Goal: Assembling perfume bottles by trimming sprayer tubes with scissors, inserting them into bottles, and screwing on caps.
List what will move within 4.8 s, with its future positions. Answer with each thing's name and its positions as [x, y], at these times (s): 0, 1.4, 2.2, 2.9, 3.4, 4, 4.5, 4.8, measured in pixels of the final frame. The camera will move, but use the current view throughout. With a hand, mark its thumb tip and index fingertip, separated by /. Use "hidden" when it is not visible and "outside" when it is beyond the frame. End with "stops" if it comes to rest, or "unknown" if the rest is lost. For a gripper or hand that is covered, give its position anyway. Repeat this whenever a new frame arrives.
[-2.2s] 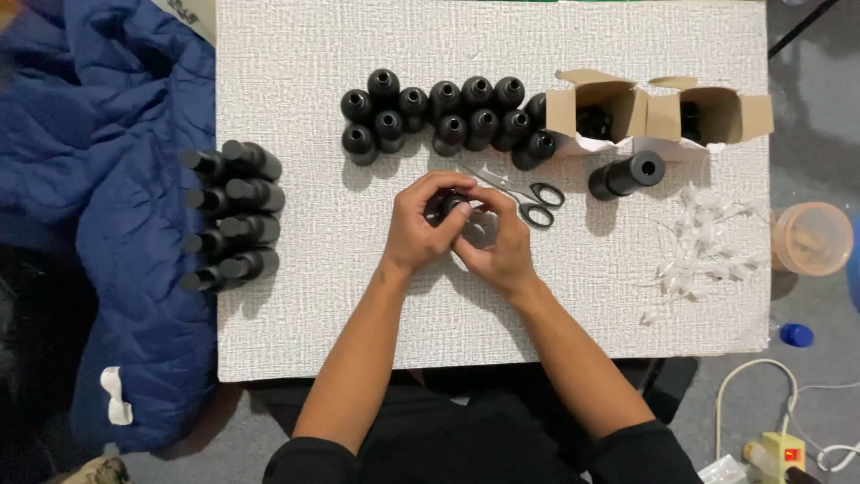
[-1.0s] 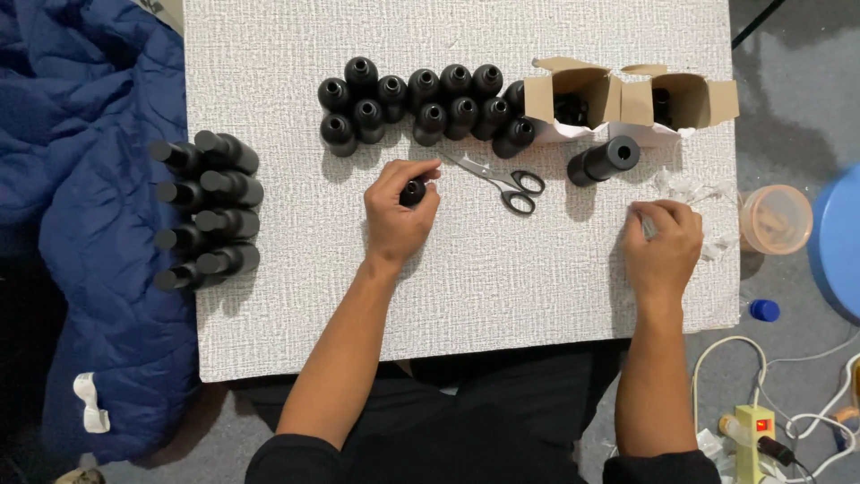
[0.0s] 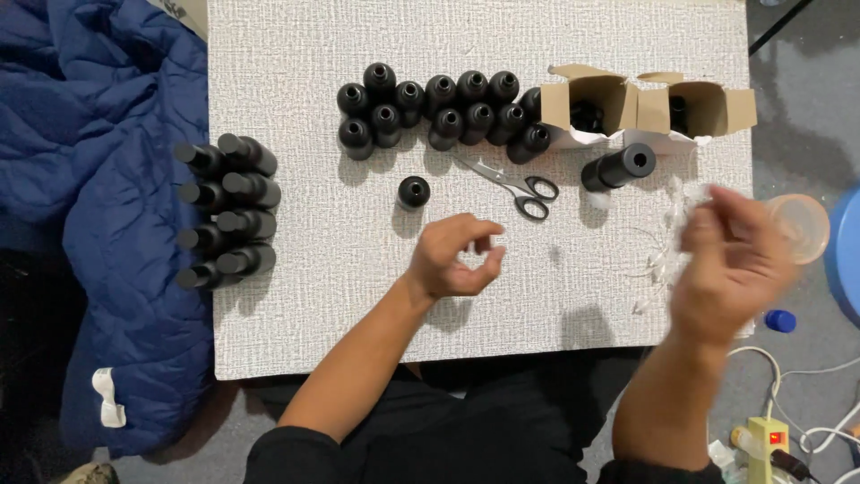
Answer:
black-handled scissors: [515, 190] [515, 190] [517, 203] [487, 223] stops
white sprayer pump with clear tube: [601, 202] [507, 271] [495, 296] hidden hidden hidden hidden hidden
left hand: [498, 247]/[502, 235] [502, 229]/[506, 227] [493, 220]/[501, 218] [464, 197]/[477, 195] [466, 197]/[470, 198] stops
right hand: [697, 211]/[718, 193] [511, 220]/[519, 215] [537, 217]/[541, 209] [480, 253]/[484, 243] [465, 263]/[479, 250] stops

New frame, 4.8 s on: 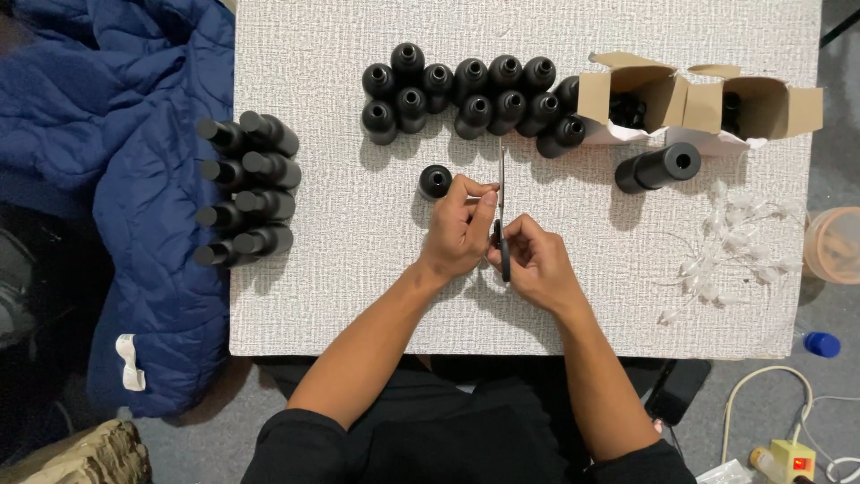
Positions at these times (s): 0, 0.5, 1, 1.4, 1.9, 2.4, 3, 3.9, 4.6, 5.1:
black perfume bottle: [434, 181] [434, 181] [434, 181] [434, 181] [434, 181] [434, 181] [447, 184] [461, 183] [474, 193] [471, 195]
black-handled scissors: [503, 225] [503, 224] [539, 201] [546, 198] [540, 191] stops
white sprayer pump with clear tube: hidden [498, 275] [496, 283] [489, 276] [467, 274] [478, 270] [580, 174] [585, 181] [566, 183] [547, 189]
left hand: [491, 193]/[496, 196] [490, 193]/[495, 196] [490, 195]/[499, 196] [479, 194]/[487, 190] [449, 187]/[448, 181] [449, 194]/[440, 192] [471, 188]/[451, 165] [500, 193]/[472, 162] [506, 209]/[495, 163] [504, 209]/[490, 174]
right hand: [483, 253]/[499, 247] [486, 251]/[504, 253] [541, 229]/[554, 217] [566, 211]/[569, 204] [532, 284]/[538, 204] [484, 273]/[480, 258] [571, 183]/[585, 174] [581, 187]/[598, 182] [566, 183]/[586, 178] [542, 189]/[562, 183]

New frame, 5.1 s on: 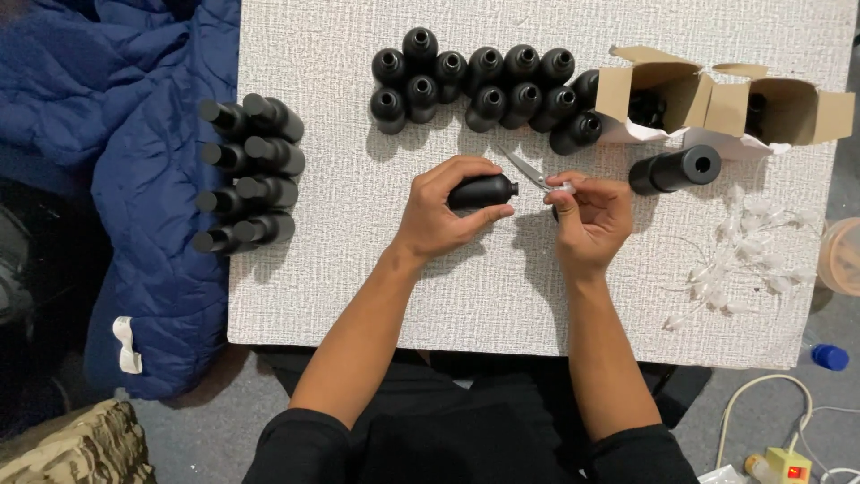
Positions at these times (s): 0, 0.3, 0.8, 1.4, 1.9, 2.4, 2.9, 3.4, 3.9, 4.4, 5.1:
black perfume bottle: [480, 192] [484, 198] [480, 197] [480, 199] [479, 203] [481, 204] [482, 198] [474, 176] [468, 180] stops
white sprayer pump with clear tube: [560, 190] [533, 197] [530, 195] [520, 198] [517, 201] [515, 201] [513, 191] [487, 171] stops
left hand: [514, 209]/[501, 172] [515, 217]/[505, 177] [513, 213]/[503, 177] [512, 215]/[504, 179] [510, 215]/[506, 184] [513, 220]/[510, 187] [513, 204]/[512, 179] [490, 185]/[491, 165] [488, 185]/[488, 165] [490, 183]/[489, 164] [498, 179]/[496, 163]
right hand: [554, 190]/[576, 184] [521, 203]/[546, 197] [530, 199]/[540, 190] [523, 203]/[529, 194] [517, 204]/[524, 200] [514, 205]/[522, 201] [518, 200]/[532, 188] [676, 84]/[682, 68] [672, 93]/[674, 81] [665, 103]/[674, 80] [531, 182]/[543, 159]

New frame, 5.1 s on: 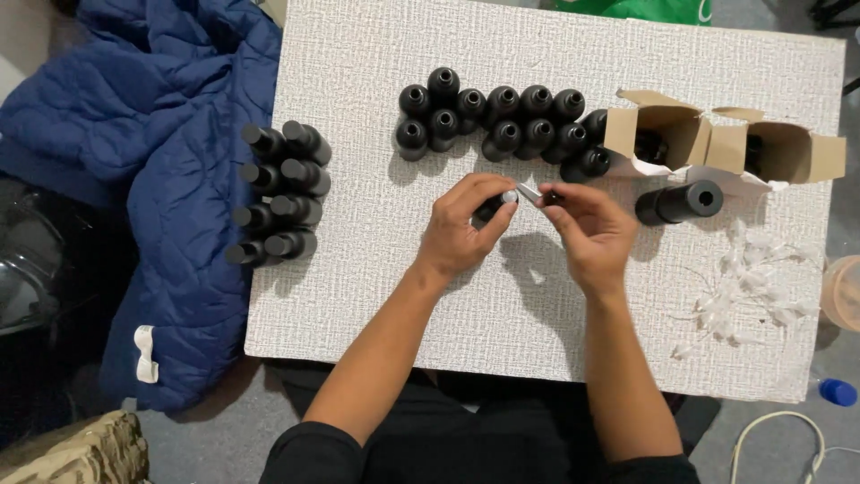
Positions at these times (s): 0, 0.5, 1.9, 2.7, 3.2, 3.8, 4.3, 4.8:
black perfume bottle: [489, 207] [496, 212] [488, 218] [488, 215] [486, 217] [483, 221] [484, 224] [483, 213]
white sprayer pump with clear tube: [509, 196] [516, 205] [516, 212] [520, 211] [516, 216] [511, 221] [510, 224] [513, 209]
small black collar cap: [551, 199] [545, 210] [524, 211] [527, 211] [523, 217] [518, 221] [517, 223] [522, 208]
left hand: [517, 203]/[514, 189] [522, 214]/[522, 195] [527, 229]/[515, 201] [520, 229]/[511, 199] [514, 231]/[510, 205] [510, 233]/[506, 210] [510, 234]/[509, 214] [515, 222]/[508, 196]
right hand: [545, 208]/[557, 187] [539, 216]/[553, 216] [524, 218]/[531, 208] [524, 219]/[534, 213] [517, 224]/[526, 209] [516, 225]/[520, 219] [513, 227]/[518, 228] [526, 214]/[528, 193]

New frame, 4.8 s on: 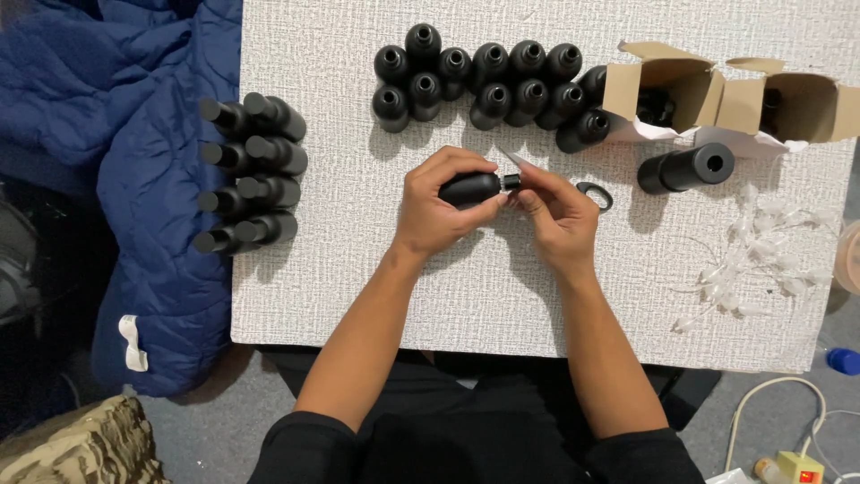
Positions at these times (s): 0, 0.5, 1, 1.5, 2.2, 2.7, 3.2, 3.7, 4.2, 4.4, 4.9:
black perfume bottle: [469, 188] [479, 194] [484, 199] [485, 200] [485, 198] [486, 197] [489, 200] [483, 197] [487, 209] [488, 207] [479, 206]
small black collar cap: [512, 181] [518, 187] [515, 189] [514, 190] [516, 193] [514, 192] [518, 191] [511, 184] [515, 202] stops
black cylindrical pressing tool: [685, 169] [685, 169] [685, 169] [685, 169] [685, 169] [685, 169] [685, 169] [705, 186] [573, 192] [567, 193] [566, 191]
left hand: [504, 197]/[495, 169] [507, 197]/[510, 174] [515, 199]/[522, 178] [515, 201]/[522, 180] [512, 203]/[515, 183] [518, 211]/[518, 180] [515, 207]/[517, 187] [509, 200]/[516, 180] [513, 211]/[520, 194] [511, 216]/[513, 189] [506, 221]/[510, 190]
right hand: [517, 188]/[520, 164] [521, 191]/[525, 182] [518, 194]/[523, 188] [521, 192]/[521, 179] [523, 193]/[515, 176] [515, 197]/[517, 178] [706, 177]/[766, 181] [713, 175]/[785, 173] [572, 198]/[614, 157] [562, 198]/[606, 157] [563, 200]/[606, 165]

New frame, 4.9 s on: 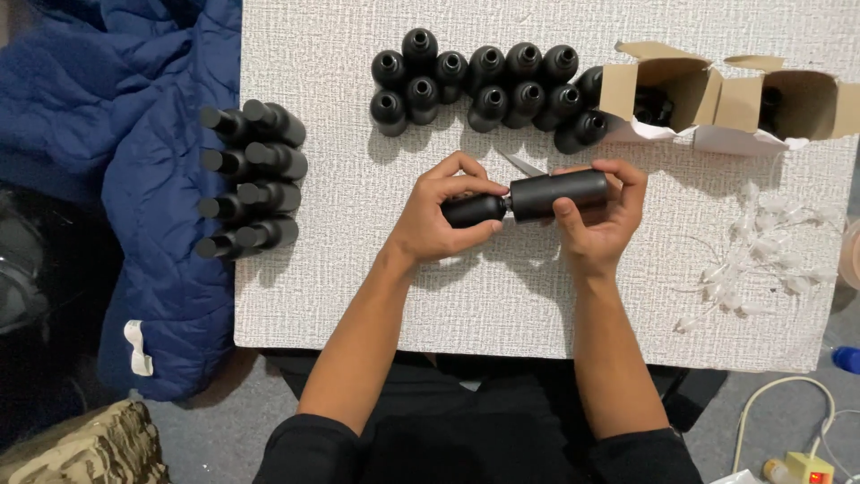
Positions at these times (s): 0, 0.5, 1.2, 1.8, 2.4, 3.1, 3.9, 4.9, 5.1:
black perfume bottle: [473, 210] [465, 225] [463, 232] [462, 231] [464, 231] [473, 224] [466, 209] [477, 196] [477, 192]
small black collar cap: [509, 203] [496, 227] hidden hidden hidden hidden [497, 202] [496, 189] [490, 189]
black cylindrical pressing tool: [559, 194] [541, 232] [535, 237] [533, 236] [529, 235] [536, 230] [581, 213] [679, 197] [674, 193]
left hand: [500, 225]/[503, 194] [460, 206]/[486, 208] [459, 205]/[504, 208] [462, 203]/[507, 204] [471, 203]/[508, 205] [479, 205]/[507, 196] [484, 210]/[495, 175] stops
right hand: [556, 203]/[599, 168] [532, 241]/[568, 223] [537, 227]/[513, 219] [538, 224]/[513, 220] [538, 220]/[513, 219] [541, 213]/[515, 210] [623, 198]/[585, 182] [680, 179]/[734, 185] [664, 171]/[707, 170]

